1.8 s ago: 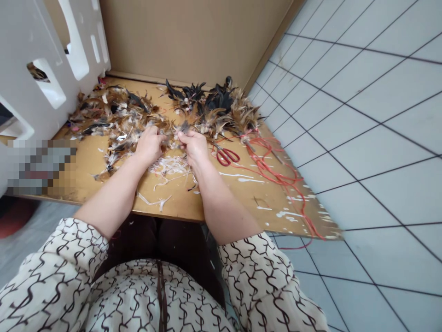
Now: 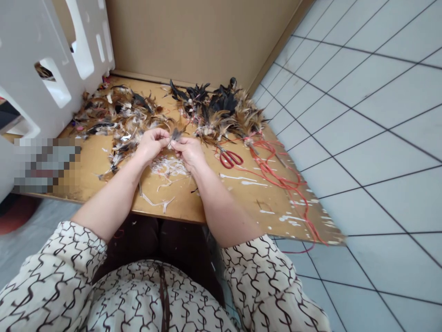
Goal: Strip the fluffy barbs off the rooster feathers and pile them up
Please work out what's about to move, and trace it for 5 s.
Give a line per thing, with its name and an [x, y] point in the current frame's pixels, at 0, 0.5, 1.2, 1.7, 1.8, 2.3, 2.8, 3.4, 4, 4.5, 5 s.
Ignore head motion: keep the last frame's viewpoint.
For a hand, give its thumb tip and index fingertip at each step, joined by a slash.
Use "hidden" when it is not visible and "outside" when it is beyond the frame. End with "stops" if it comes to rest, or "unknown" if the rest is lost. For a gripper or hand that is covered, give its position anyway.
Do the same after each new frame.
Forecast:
thin white string: hidden hidden hidden hidden hidden hidden hidden hidden hidden [201, 188] [197, 174]
left hand: [170, 141]/[169, 139] [177, 138]/[175, 140] [173, 143]/[173, 142] [180, 145]/[175, 146] [180, 144]/[177, 146] [175, 143]/[175, 146] [177, 144]/[175, 145] [179, 144]/[175, 145] [176, 145]/[174, 145] [169, 137]/[166, 137] [172, 137]/[169, 138]
right hand: [165, 141]/[172, 147] [170, 136]/[176, 140] [168, 137]/[173, 139] [169, 136]/[175, 139] [169, 134]/[174, 138] [168, 133]/[173, 138] [170, 133]/[173, 139] [168, 134]/[174, 141] [172, 131]/[177, 137] [217, 118]/[216, 122] [195, 168]/[192, 167]

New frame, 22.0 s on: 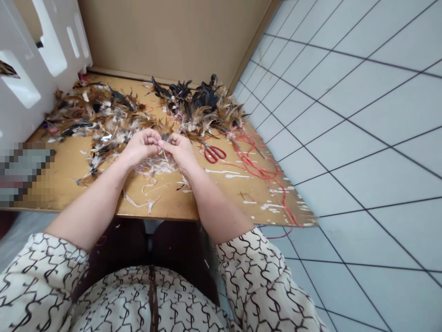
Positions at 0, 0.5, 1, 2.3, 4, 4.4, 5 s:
small bunch of grey-brown feathers: [166, 136] [169, 139] [160, 129] hidden hidden hidden hidden
thin white string: [163, 150] [165, 149] [160, 141] hidden hidden hidden hidden
left hand: [163, 151]/[158, 140] [167, 151]/[162, 148] [162, 142]/[156, 140] [159, 147]/[158, 146] [148, 134]/[150, 128] [140, 130]/[144, 124] [137, 130]/[144, 125]
right hand: [153, 137]/[169, 145] [163, 132]/[174, 140] [167, 132]/[173, 135] [214, 70]/[196, 118] unknown

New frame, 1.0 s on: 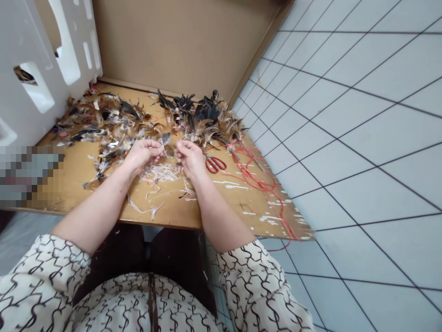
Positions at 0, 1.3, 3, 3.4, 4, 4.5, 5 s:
left hand: [168, 151]/[161, 149] [163, 155]/[163, 154] [154, 143]/[156, 137] [146, 139]/[150, 133] [143, 139]/[150, 134] [143, 138]/[147, 134] [149, 145]/[148, 144]
right hand: [173, 142]/[178, 146] [223, 96]/[203, 133] unknown

